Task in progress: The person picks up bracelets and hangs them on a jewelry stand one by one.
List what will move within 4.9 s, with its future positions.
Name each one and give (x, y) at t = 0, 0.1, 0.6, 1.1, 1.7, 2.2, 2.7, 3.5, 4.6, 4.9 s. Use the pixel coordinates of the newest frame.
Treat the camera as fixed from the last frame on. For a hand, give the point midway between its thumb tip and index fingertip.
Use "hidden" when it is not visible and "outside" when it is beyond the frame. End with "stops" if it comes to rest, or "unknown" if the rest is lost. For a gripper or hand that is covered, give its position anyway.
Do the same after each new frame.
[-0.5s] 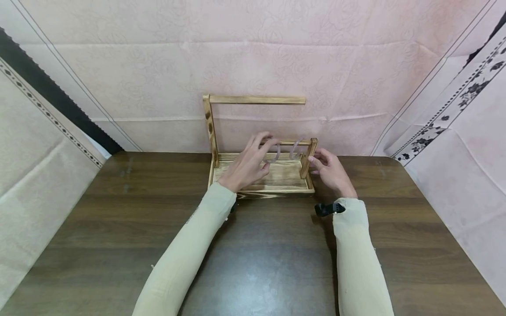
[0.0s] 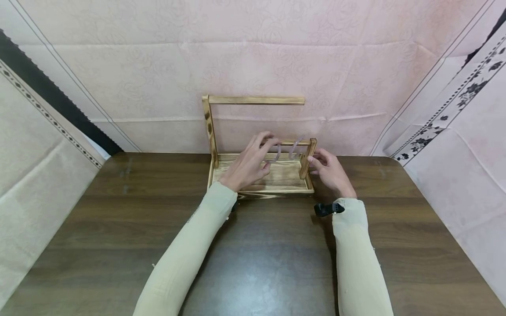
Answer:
translucent pale pink bangle: (274, 153) (275, 153) (276, 153) (279, 153) (283, 153) (286, 152) stops

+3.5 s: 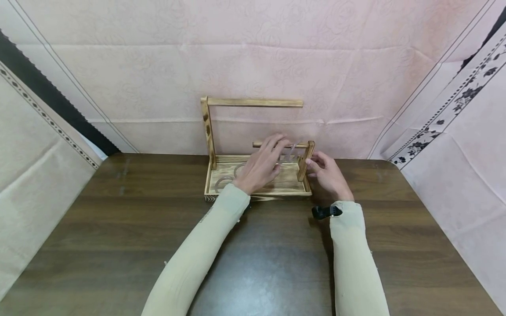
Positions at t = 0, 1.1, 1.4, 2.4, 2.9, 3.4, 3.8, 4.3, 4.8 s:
left hand: (281, 154) (270, 158) (263, 161) (253, 166) (249, 168) (229, 156) (214, 142) stops

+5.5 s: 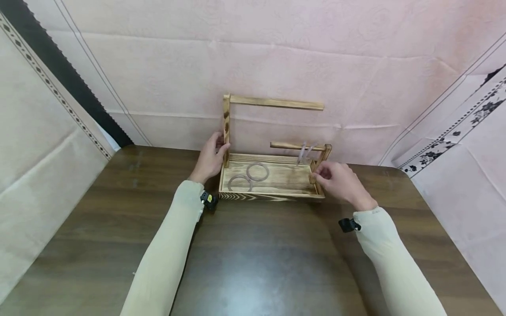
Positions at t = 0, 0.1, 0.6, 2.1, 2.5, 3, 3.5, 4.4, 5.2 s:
right hand: (312, 177) (309, 179) (293, 187) (260, 181) (255, 180) (255, 178) (252, 178) stops

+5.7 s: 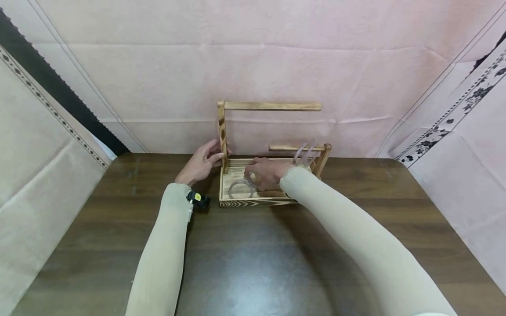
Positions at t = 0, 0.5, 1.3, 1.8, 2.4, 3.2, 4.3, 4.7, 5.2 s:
translucent pale pink bangle: (254, 177) (254, 178) (256, 180) (258, 182) (259, 184) (262, 185) (266, 183) (271, 179) (277, 172)
right hand: (252, 185) (252, 187) (254, 186) (251, 186) (249, 188) (255, 192) (262, 190) (264, 186) (270, 180)

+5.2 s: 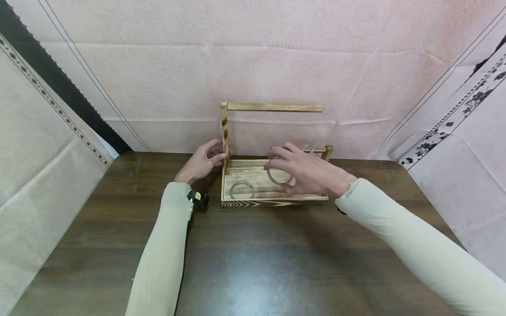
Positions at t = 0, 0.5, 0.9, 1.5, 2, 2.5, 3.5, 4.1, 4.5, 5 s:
translucent pale pink bangle: (280, 171) (290, 162) (296, 157) (305, 150) (314, 142) (318, 137) (322, 126) (319, 122) (317, 119) (312, 118)
right hand: (272, 179) (282, 168) (288, 163) (297, 154) (305, 143) (310, 137) (315, 129) (313, 124) (311, 122) (304, 120)

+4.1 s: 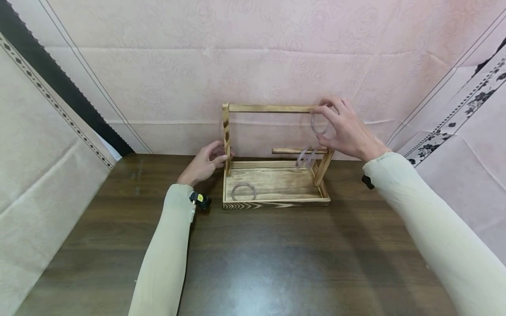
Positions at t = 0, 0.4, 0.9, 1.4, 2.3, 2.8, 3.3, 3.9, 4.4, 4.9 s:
translucent pale pink bangle: (319, 123) (318, 121) (312, 120) (306, 120) (298, 120) (295, 119) (291, 120) (287, 120) (282, 119) (275, 119)
right hand: (314, 125) (311, 123) (304, 122) (298, 121) (291, 121) (288, 121) (283, 121) (280, 121) (275, 121) (268, 120)

